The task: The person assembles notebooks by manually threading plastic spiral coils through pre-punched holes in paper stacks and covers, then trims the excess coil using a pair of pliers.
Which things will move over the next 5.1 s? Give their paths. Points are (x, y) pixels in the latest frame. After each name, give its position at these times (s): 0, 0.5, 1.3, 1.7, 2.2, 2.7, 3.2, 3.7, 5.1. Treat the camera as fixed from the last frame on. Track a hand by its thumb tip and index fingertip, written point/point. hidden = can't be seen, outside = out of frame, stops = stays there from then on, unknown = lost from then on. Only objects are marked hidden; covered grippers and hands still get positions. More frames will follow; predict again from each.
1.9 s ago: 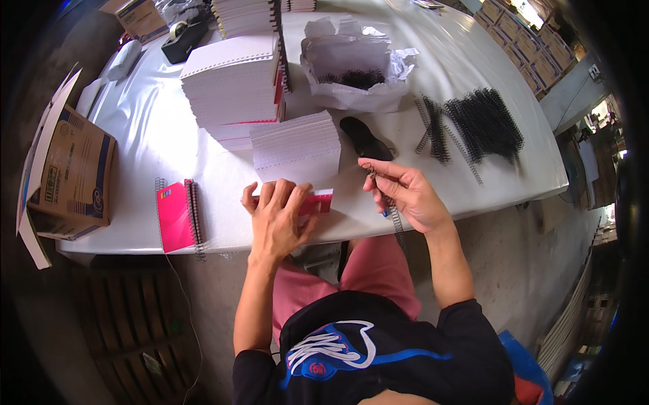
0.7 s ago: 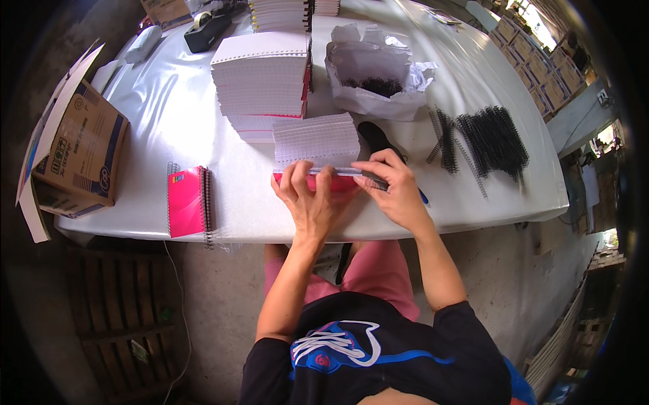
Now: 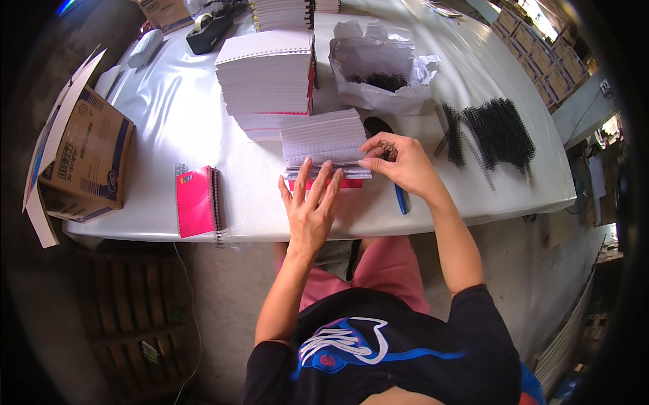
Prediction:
pink-covered notebook: (327, 180) (327, 183) (329, 189) (338, 200) (341, 200) (340, 205) (342, 204) (346, 203) (352, 213)
black spiral coil: (386, 153) (388, 178) (387, 198) (399, 171) (389, 190) (385, 200) (396, 203) (395, 199) (402, 226)
black rubber pad: (377, 128) (377, 128) (377, 128) (377, 128) (377, 128) (377, 128) (377, 128) (377, 128) (437, 196)
left hand: (327, 190)/(339, 170) (332, 196)/(334, 164) (329, 197)/(332, 168) (365, 201)/(339, 190) (369, 202)/(342, 189) (365, 202)/(339, 196) (367, 207)/(337, 195) (368, 203)/(341, 198) (377, 219)/(339, 204)
right hand: (362, 162)/(366, 150) (369, 176)/(362, 148) (366, 198)/(368, 155) (401, 174)/(395, 164) (384, 195)/(381, 182) (382, 198)/(373, 194) (387, 203)/(381, 183) (375, 204)/(375, 193) (419, 195)/(411, 189)

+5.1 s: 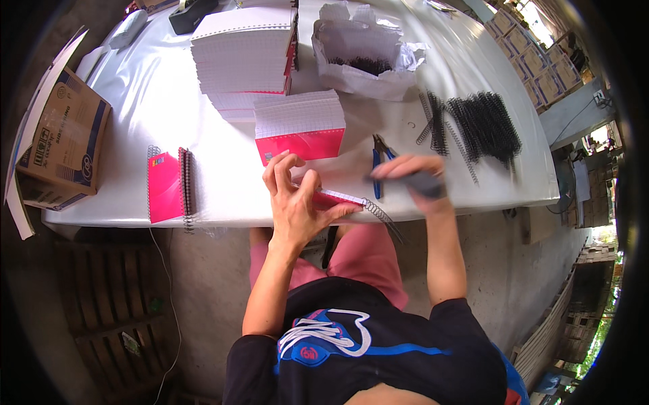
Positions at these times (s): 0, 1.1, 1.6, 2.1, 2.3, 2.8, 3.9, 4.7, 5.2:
pink-covered notebook: (327, 198) (323, 193) (331, 198) (334, 198) (336, 195) (331, 166) (302, 180) (164, 177) (165, 183)
black spiral coil: (379, 214) (386, 214) (361, 206) (348, 197) (349, 193) (337, 157) (308, 167) (193, 180) (184, 186)
black rubber pad: (418, 182) (360, 199) (340, 168) (360, 154) (402, 114) (399, 119) stops
blue-handled pliers: (382, 158) (382, 158) (382, 158) (382, 158) (382, 158) (388, 169) (359, 208) (411, 172) (411, 172)
left hand: (353, 205)/(314, 188) (354, 209)/(320, 180) (349, 209)/(297, 170) (339, 197)/(297, 171) (311, 176)/(303, 176) (320, 185)/(308, 166) (285, 188)/(256, 169) (153, 211)/(141, 202) (188, 206)/(165, 196)
right hand: (399, 182)/(390, 175) (367, 182)/(358, 176) (351, 174)/(339, 164) (371, 150)/(362, 137) (416, 129)/(418, 107) (381, 180)/(394, 152) (361, 211)/(358, 185) (178, 153)/(171, 136) (230, 176)/(215, 159)

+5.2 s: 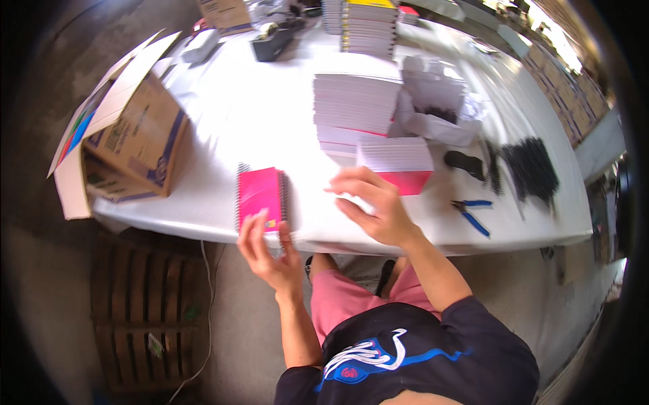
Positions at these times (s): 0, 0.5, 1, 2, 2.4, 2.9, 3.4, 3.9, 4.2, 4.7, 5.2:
pink-covered notebook: (404, 182) (394, 179) (384, 184) (385, 192) (387, 196) (394, 194) (388, 220) (393, 206) (398, 216) (401, 212) (409, 216)
black spiral coil: hidden hidden (489, 154) (471, 175) (428, 182) (455, 186) (461, 203) (448, 200) (454, 207) (451, 211) (453, 218)
left hand: (286, 225)/(268, 212) (395, 182)/(401, 157) (386, 194)/(400, 171) (386, 215)/(401, 185) (388, 201)/(396, 168) (420, 198)/(404, 184) (420, 223)/(400, 211) (423, 209)/(399, 196) (427, 222)/(404, 205) (428, 216)/(411, 201) (429, 219)/(406, 193)
right hand: (340, 202)/(331, 185) (488, 165)/(497, 151) (486, 163)/(489, 151) (465, 180)/(461, 159) (431, 191)/(422, 164) (448, 196)/(441, 164) (460, 205)/(453, 189) (445, 204)/(441, 194) (448, 210)/(443, 199) (446, 214)/(439, 204) (447, 213)/(441, 195)

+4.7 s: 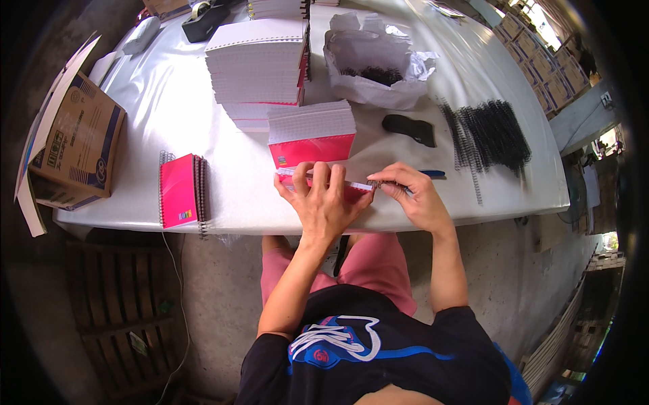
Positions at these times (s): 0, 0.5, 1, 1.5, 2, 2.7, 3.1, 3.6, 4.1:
pink-covered notebook: (330, 188) (339, 192) (342, 197) (341, 204) (333, 196) (344, 206) (348, 208) (354, 203) (357, 179)
black spiral coil: (389, 185) (391, 194) (406, 204) (397, 219) (393, 216) (380, 212) (374, 213) (362, 197) (363, 178)
black rubber pad: (409, 129) (409, 129) (404, 126) (384, 196) (410, 197) (347, 187) (334, 191) (404, 129) (404, 129)
blue-handled pliers: (430, 176) (430, 176) (430, 176) (430, 176) (430, 176) (430, 176) (430, 176) (430, 176) (375, 223)
left hand: (365, 191)/(340, 176) (365, 195)/(333, 167) (360, 203)/(336, 187) (361, 215)/(332, 199) (359, 210)/(324, 187) (360, 216)/(314, 170) (358, 216)/(311, 174) (334, 201)/(327, 183) (346, 202)/(337, 183)
right hand: (383, 189)/(372, 178) (384, 189)/(374, 168) (419, 146)/(405, 121) (385, 196)/(378, 190) (384, 194)/(375, 186) (361, 191)/(346, 182) (344, 188)/(330, 180) (416, 191)/(420, 161) (368, 240)/(362, 208)

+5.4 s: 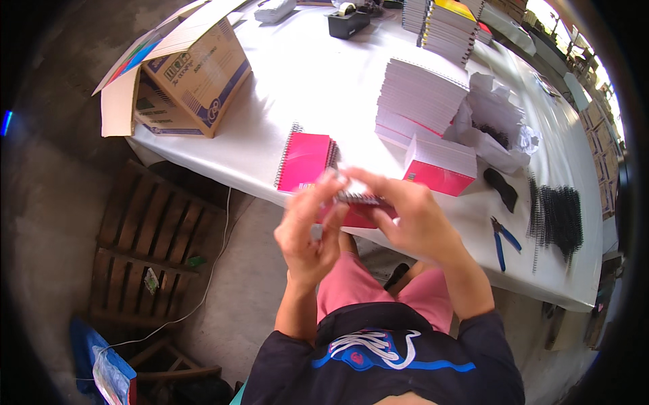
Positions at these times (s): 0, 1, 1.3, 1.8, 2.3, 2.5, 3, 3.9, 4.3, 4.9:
pink-covered notebook: (355, 211) (302, 165) stops
pink-covered notebook: (438, 179) (438, 179) (439, 176) (432, 183) (430, 187) (432, 188) (432, 191) (429, 223) (429, 225) (437, 232)
black spiral coil: (357, 198) (323, 176) stops
black spiral coil: hidden hidden hidden (535, 196) (567, 179) (578, 179) (548, 215) (484, 233) (470, 239) (484, 244)
left hand: (338, 204)/(319, 174) (334, 184)/(313, 160) (439, 189)/(447, 153) (422, 188)/(442, 169) (417, 198)/(440, 179) (420, 196)/(441, 177) (434, 205)/(444, 186) (452, 232)/(444, 215) (451, 232)/(441, 219) (452, 240)/(439, 226)
right hand: (365, 218)/(351, 165) (366, 205)/(358, 185) (524, 202)/(533, 187) (533, 210)/(539, 193) (565, 197)/(575, 189) (572, 201)/(581, 190) (549, 219)/(558, 184) (475, 234)/(480, 223) (469, 245)/(463, 236) (477, 241)/(474, 226)

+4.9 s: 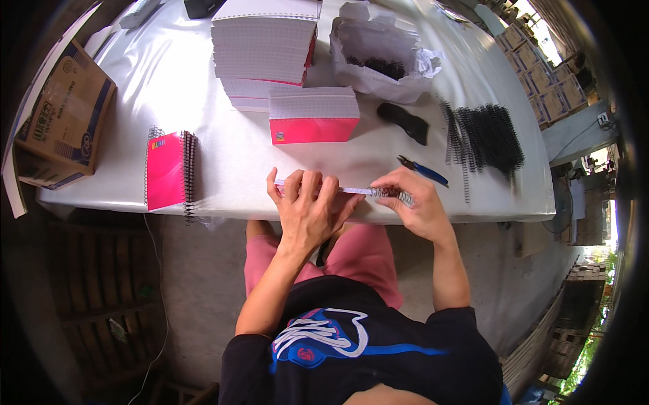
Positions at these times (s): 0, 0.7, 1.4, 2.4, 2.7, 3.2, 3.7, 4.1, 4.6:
pink-covered notebook: (331, 193) (333, 197) (338, 192) (335, 193) (339, 191) (338, 172) (338, 170) (346, 170) (282, 169)
black spiral coil: (393, 193) (391, 209) (385, 201) (358, 198) (354, 188) (332, 155) (347, 162) (356, 158) (287, 148)
black rubber pad: (404, 123) (424, 127) (410, 175) (334, 167) (367, 134) stops
blue-handled pliers: (422, 171) (422, 171) (422, 171) (422, 171) (422, 171) (359, 197) (362, 200) (360, 215) (407, 177)
left hand: (354, 197)/(331, 187) (357, 202)/(327, 190) (362, 201)/(327, 182) (350, 203)/(302, 163) (320, 176)/(311, 174) (317, 177)/(307, 162) (330, 177)/(321, 168) (330, 186)/(327, 177) (253, 182)/(243, 188)
right hand: (383, 192)/(373, 175) (421, 142)/(418, 124) (394, 175)/(389, 166) (352, 167)/(337, 159) (410, 176)/(421, 149) (351, 214)/(351, 185) (353, 216)/(352, 187) (352, 228)/(346, 198) (404, 188)/(412, 169)

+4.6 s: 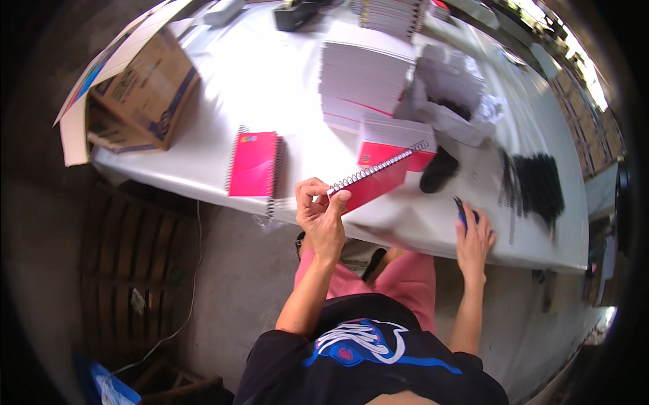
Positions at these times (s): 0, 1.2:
pink-covered notebook: (371, 185) (251, 159)
black spiral coil: (377, 168) (274, 165)
left hand: (344, 191)/(331, 195) (272, 184)/(254, 169)
right hand: (460, 223)/(469, 206) (323, 171)/(316, 157)

